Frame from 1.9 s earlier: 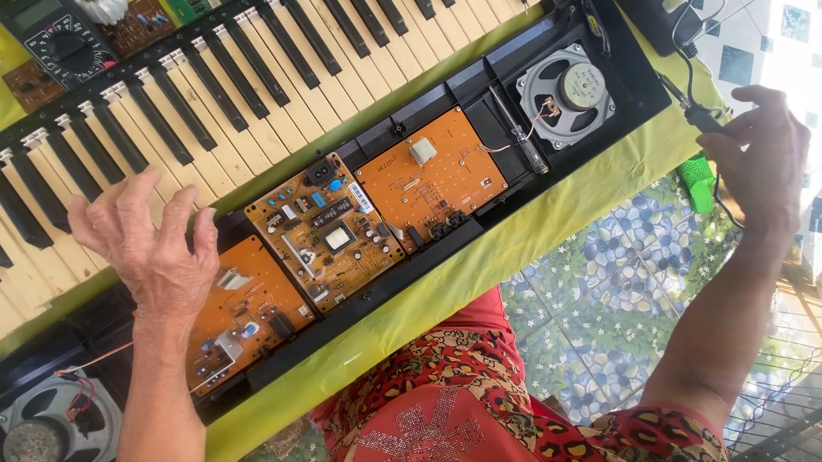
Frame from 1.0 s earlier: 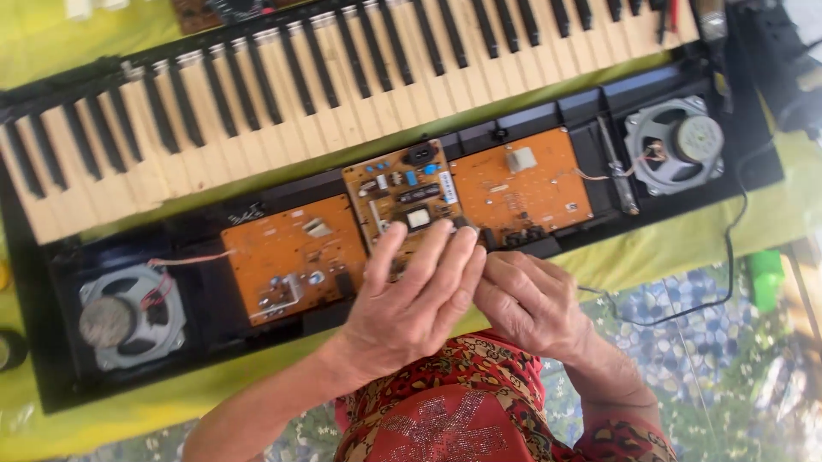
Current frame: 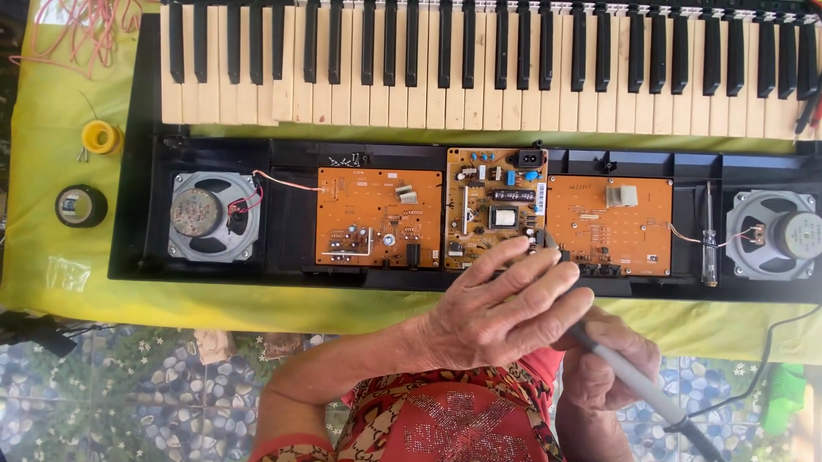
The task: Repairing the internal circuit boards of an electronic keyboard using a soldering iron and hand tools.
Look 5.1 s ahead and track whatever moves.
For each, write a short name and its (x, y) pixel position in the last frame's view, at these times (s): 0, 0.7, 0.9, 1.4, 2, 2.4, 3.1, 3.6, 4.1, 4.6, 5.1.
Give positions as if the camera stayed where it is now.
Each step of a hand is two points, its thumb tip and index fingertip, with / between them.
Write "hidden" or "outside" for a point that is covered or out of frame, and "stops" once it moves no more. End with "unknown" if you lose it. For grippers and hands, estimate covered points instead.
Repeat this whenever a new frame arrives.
grey soldering iron: (601, 350) (684, 275) (667, 277) (578, 294) (656, 278) (769, 283) (642, 246) (630, 238) (631, 240) (623, 236) (608, 233)
left hand: (573, 303)/(588, 293) (397, 278)/(396, 263) (395, 281)/(396, 264) (399, 279)/(405, 264) (356, 265)/(351, 249) (326, 250)/(323, 235) (332, 245)/(329, 229) stops
right hand: (597, 365)/(594, 328) (675, 293)/(693, 268) (669, 286)/(673, 268) (582, 307)/(579, 282) (668, 290)/(664, 271) (799, 323)/(800, 260) (632, 228)/(638, 224) (614, 225)/(623, 219) (624, 217)/(618, 218) (618, 214)/(613, 217) (599, 215)/(600, 213)

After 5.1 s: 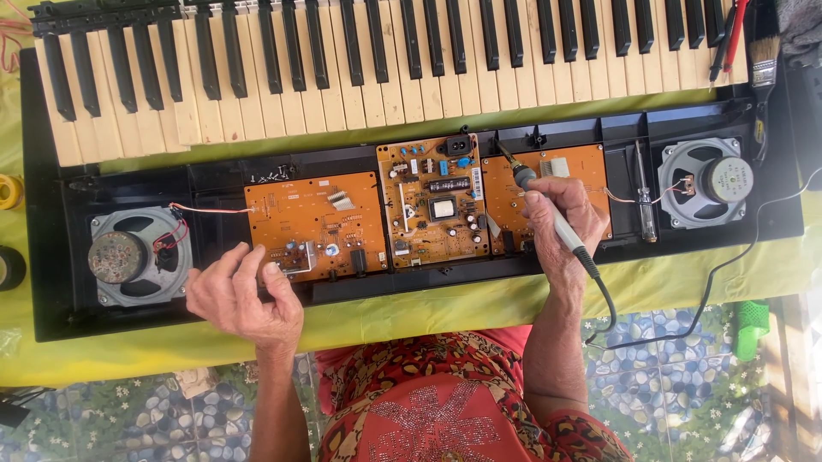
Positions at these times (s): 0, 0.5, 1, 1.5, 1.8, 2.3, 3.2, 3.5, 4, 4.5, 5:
grey soldering iron: (545, 204) (536, 200) (528, 206) (539, 210) (554, 207) stops
right hand: (533, 188)/(535, 185) (523, 189)/(528, 188) (512, 197)/(520, 195) (522, 200)/(531, 197) (535, 204)/(546, 195) (546, 199)/(554, 190) (544, 202)/(551, 192) stops

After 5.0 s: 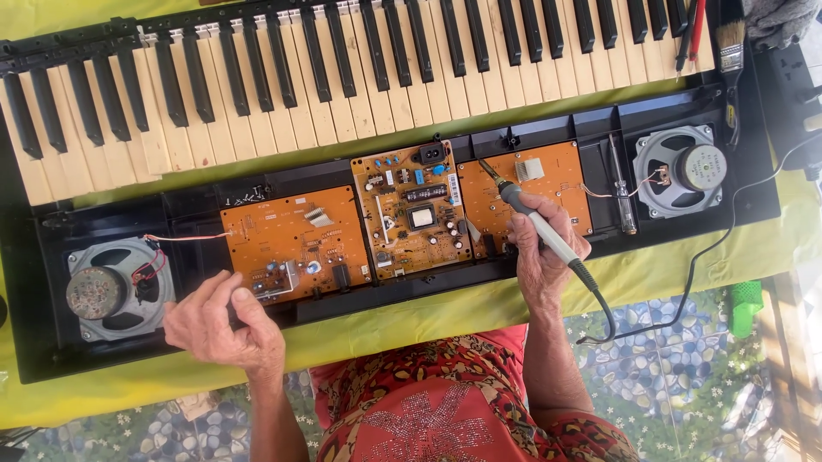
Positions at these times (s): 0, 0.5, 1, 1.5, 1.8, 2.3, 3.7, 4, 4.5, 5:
grey soldering iron: (530, 214) (506, 213) (509, 221) (509, 216) (509, 217) (505, 230) (525, 223) (530, 223) stops
right hand: (518, 212)/(524, 198) (489, 225)/(502, 200) (499, 225)/(502, 211) (503, 220)/(507, 203) (501, 221)/(506, 203) (495, 232)/(501, 221) (505, 226)/(522, 207) (514, 223)/(528, 207) (515, 218)/(531, 202) (521, 219)/(530, 205)

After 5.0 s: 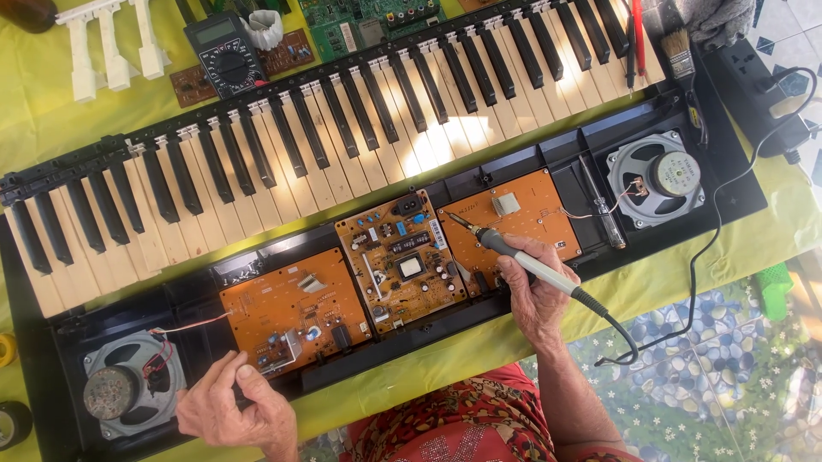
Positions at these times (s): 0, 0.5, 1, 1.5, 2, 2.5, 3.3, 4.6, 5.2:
grey soldering iron: (515, 254) (522, 253) (527, 252) (508, 249) (502, 245) (487, 251) (475, 256) (496, 266) (494, 271)
left hand: (235, 367)/(242, 356) (269, 382)/(254, 370) (480, 327)/(489, 315) (477, 324)/(486, 310) (473, 324)/(482, 311) stops
right hand: (503, 257)/(509, 241) (514, 256)/(520, 240) (520, 251)/(524, 238) (495, 246)/(503, 228) (490, 245)/(497, 228) (472, 252)/(474, 241) (462, 259)/(463, 246) (490, 261)/(487, 256) (489, 263)/(486, 262)

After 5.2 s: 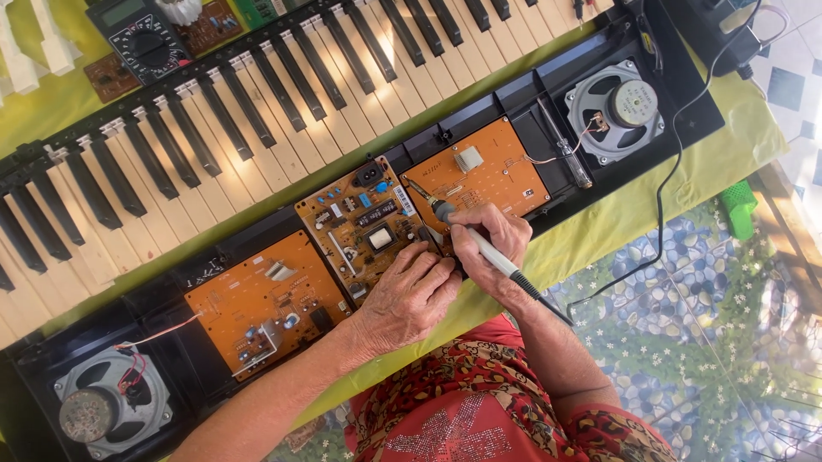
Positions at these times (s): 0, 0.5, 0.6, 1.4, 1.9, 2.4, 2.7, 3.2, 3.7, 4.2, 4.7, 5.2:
grey soldering iron: (466, 231) (483, 229) (521, 225) (732, 102) (743, 75) (712, 87) (709, 96) (709, 96) (675, 103) (694, 91) stops
right hand: (459, 224)/(456, 223) (479, 226)/(478, 221) (512, 221)/(514, 217) (765, 100)/(745, 97) (769, 74)/(750, 69) (776, 99)/(764, 99) (768, 161)/(749, 152) (733, 171)/(734, 173) (700, 151)/(702, 145) (730, 162)/(736, 138) (588, 165)/(600, 165) (584, 178)/(602, 172)

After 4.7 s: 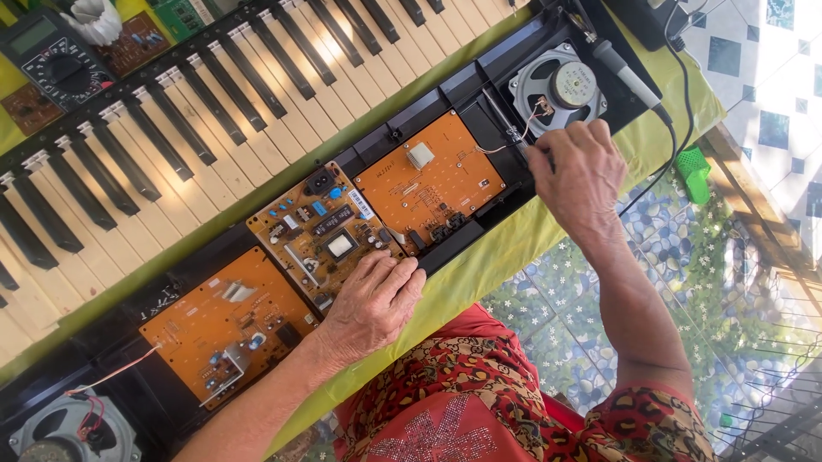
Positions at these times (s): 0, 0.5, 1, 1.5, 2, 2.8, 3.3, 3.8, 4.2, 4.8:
clear-handled tester screwdriver: (512, 132) (515, 133) (562, 148) (516, 149) (391, 214) (231, 272) (237, 270) (241, 239) (245, 248) (232, 276)
left hand: (417, 290)/(420, 276) (416, 290)/(419, 275) (404, 291)/(404, 292) (415, 301)/(413, 297) (244, 416)/(229, 397) (183, 399)/(166, 384) (190, 378)/(173, 370) (192, 374)/(175, 368) (196, 369)/(183, 362) (191, 373)/(180, 360)
right hand: (536, 149)/(546, 149) (536, 162)/(551, 155) (572, 147)/(568, 133) (522, 130)/(520, 134) (409, 194)/(405, 197) (214, 289)/(211, 260) (220, 284)/(199, 276) (220, 253)/(207, 238) (228, 265)/(221, 257) (225, 286)/(215, 271)

